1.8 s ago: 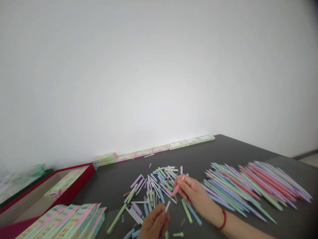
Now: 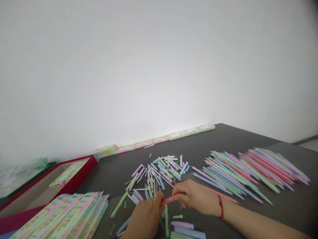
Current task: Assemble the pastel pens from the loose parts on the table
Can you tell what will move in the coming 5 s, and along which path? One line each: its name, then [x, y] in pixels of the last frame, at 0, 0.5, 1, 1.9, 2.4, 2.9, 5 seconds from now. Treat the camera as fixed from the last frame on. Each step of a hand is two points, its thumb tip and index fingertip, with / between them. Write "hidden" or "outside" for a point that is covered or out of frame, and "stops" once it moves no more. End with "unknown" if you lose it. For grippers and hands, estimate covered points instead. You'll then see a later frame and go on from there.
pink pen tip section: [172, 199] [170, 199] [171, 196] [176, 200] [182, 200] [178, 201] [179, 185]
right hand: [173, 197]/[177, 206] [172, 198]/[175, 204] [175, 200]/[171, 200] [169, 201]/[172, 211] [171, 201]/[175, 213] [171, 200]/[173, 210] [178, 186]/[180, 190]

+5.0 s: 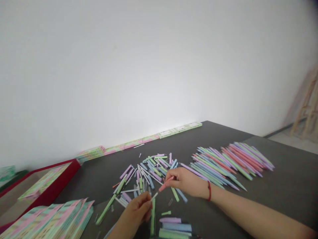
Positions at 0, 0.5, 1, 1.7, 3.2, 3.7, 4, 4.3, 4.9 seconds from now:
pink pen tip section: [165, 184] [187, 196] stops
white pen refill: [154, 197] [156, 195] [150, 193] [142, 189] hidden hidden hidden hidden hidden
pink pen barrel: hidden hidden [173, 183] [159, 196] [164, 204] [166, 205] [163, 204] [160, 209] [159, 196]
pink pen tip with refill: hidden hidden hidden hidden [174, 196] [172, 191] [172, 189] [173, 189] [172, 184]
right hand: [167, 184]/[168, 187] [185, 185]/[182, 182] [188, 190]/[186, 190] [172, 196]/[176, 201] [167, 204]/[166, 200] [168, 198]/[165, 203] [170, 194]/[166, 198] [171, 191]/[167, 196] [173, 183]/[167, 188]

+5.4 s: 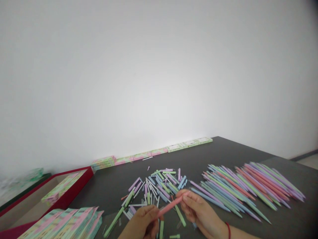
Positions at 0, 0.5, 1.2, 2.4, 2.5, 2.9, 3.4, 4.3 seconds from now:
pink pen barrel: [157, 226] [157, 226] [157, 226] [157, 226] [157, 226] [157, 226] [158, 222] [160, 215]
pink pen barrel: [165, 209] [167, 207] [156, 199] [143, 201] [141, 199] [147, 207] [151, 215] [149, 208]
pink pen tip with refill: [180, 199] [182, 197] [184, 186] [180, 199] [179, 200] [179, 200] [179, 200] hidden
left hand: [159, 207]/[161, 221] [159, 204]/[160, 224] [147, 197]/[149, 212] [153, 210]/[150, 214] [150, 203]/[148, 215] [154, 213]/[151, 219] [156, 217]/[149, 228] [159, 214]/[156, 217]
right hand: [183, 195]/[177, 199] [182, 195]/[176, 198] [190, 181]/[184, 184] [177, 221]/[173, 217] [172, 236]/[170, 231] [174, 226]/[172, 226] [183, 220]/[179, 221] [174, 208]/[173, 203]

